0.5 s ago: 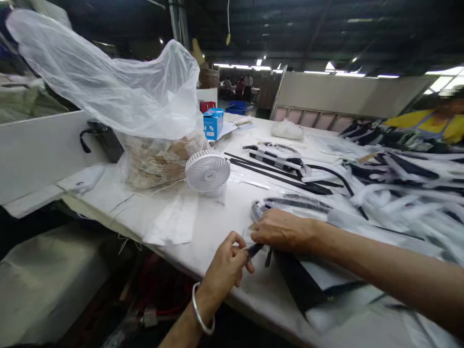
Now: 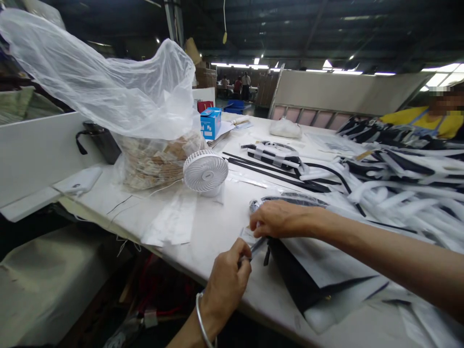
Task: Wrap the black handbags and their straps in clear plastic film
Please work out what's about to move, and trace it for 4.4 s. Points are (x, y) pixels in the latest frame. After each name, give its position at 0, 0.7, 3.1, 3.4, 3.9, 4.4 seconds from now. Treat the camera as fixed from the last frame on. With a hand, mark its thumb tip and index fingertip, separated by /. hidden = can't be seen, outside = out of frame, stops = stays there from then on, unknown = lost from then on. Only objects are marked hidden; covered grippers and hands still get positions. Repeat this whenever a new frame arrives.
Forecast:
black handbag with white foam padding: (315, 269) (316, 273) (317, 262) (308, 257) (305, 253) (304, 254)
clear plastic strap sleeve: (250, 251) (228, 284) (258, 250) (254, 257) stops
left hand: (243, 260)/(249, 262) (223, 250)/(232, 258) (257, 252)/(259, 265) (252, 261)/(251, 276) stops
right hand: (256, 240)/(252, 235) (261, 243)/(264, 242) (268, 337)/outside (263, 265)/(262, 278) (260, 254)/(259, 269) (267, 277)/(261, 280)

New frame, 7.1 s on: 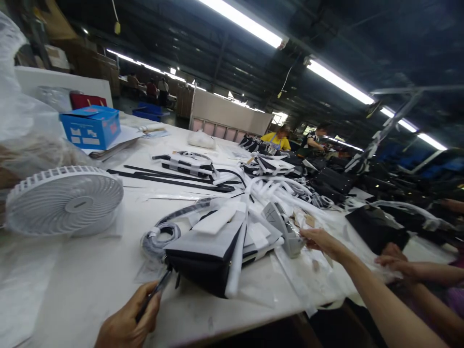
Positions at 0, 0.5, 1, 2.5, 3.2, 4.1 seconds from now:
black handbag with white foam padding: (207, 246) (209, 246) (213, 252) (206, 257) stops
clear plastic strap sleeve: (161, 284) (164, 284) (158, 291) (139, 313) (150, 293) outside
left hand: (159, 292)/(160, 291) (159, 296)/(159, 301) (159, 293)/(163, 302) (150, 286)/(153, 311) (152, 293)/(155, 317) (153, 303)/(159, 333)
right hand: (301, 228)/(302, 237) (307, 228)/(313, 237) (286, 283)/(298, 294) (154, 300)/(159, 296) (152, 300)/(150, 294) (155, 294)/(150, 292)

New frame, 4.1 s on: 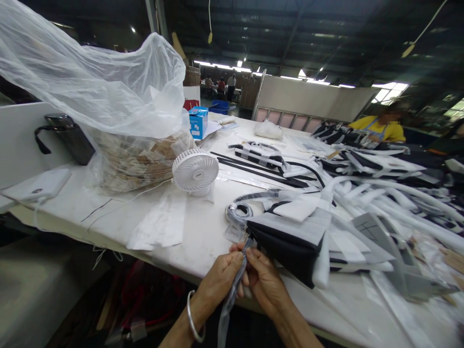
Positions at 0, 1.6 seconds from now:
black handbag with white foam padding: (289, 237) (271, 229)
clear plastic strap sleeve: (232, 293) (256, 247)
left hand: (247, 255)/(248, 278) (281, 245)/(281, 244)
right hand: (248, 250)/(241, 247) (323, 185)/(316, 193)

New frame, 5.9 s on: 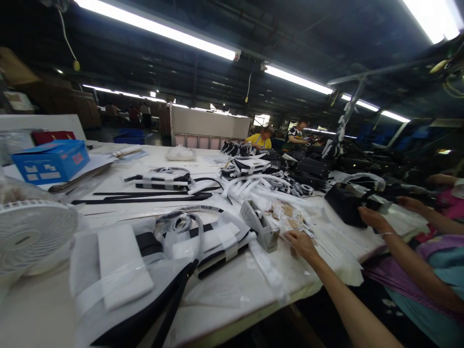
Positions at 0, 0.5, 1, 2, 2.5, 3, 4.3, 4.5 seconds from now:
clear plastic strap sleeve: (294, 249) (283, 286) outside outside outside outside outside outside
right hand: (285, 234)/(285, 241) (281, 277)/(292, 278) (233, 329)/(244, 328) outside outside outside outside outside

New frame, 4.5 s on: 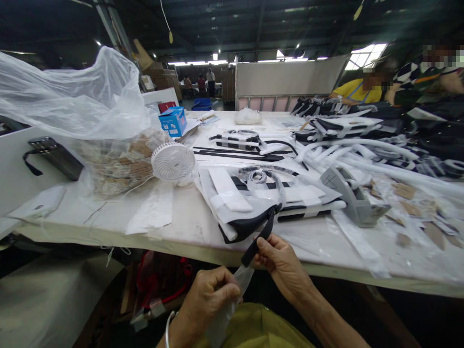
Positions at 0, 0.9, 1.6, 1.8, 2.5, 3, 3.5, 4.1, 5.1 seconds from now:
black handbag with white foam padding: (238, 201) (238, 201) (238, 201) (238, 201) (238, 201) (238, 201) (238, 201) (238, 201) (248, 189)
clear plastic strap sleeve: (229, 305) (228, 305) (229, 305) (230, 305) (230, 305) (233, 293) (234, 291) (244, 279) (273, 219)
left hand: (238, 289)/(237, 298) (238, 286)/(236, 296) (240, 287)/(236, 296) (239, 287)/(236, 297) (241, 286)/(236, 293) (243, 276)/(239, 284) (241, 280)/(237, 284) (252, 258)/(255, 260) (269, 212)/(268, 216)
right hand: (258, 240)/(256, 241) (259, 240)/(256, 240) (258, 240)/(256, 241) (258, 241)/(256, 242) (257, 240)/(256, 242) (258, 240)/(255, 242) (258, 241)/(256, 243) (257, 242)/(255, 247) (279, 219)/(268, 228)

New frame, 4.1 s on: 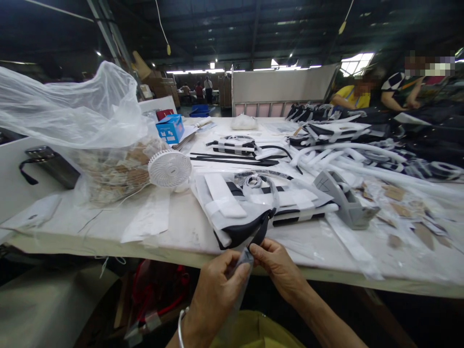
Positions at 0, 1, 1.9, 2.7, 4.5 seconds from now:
black handbag with white foam padding: (233, 208) (241, 195) (239, 205) (240, 204) (234, 205)
clear plastic strap sleeve: (238, 285) (267, 224) (266, 225) (265, 244) (265, 225)
left hand: (246, 263)/(249, 265) (262, 217)/(261, 221) (258, 241)/(267, 232) (271, 262)/(270, 267) (268, 226)/(268, 242)
right hand: (251, 247)/(249, 252) (272, 223)/(263, 232) (273, 219)/(269, 232) (266, 217)/(266, 227) unknown

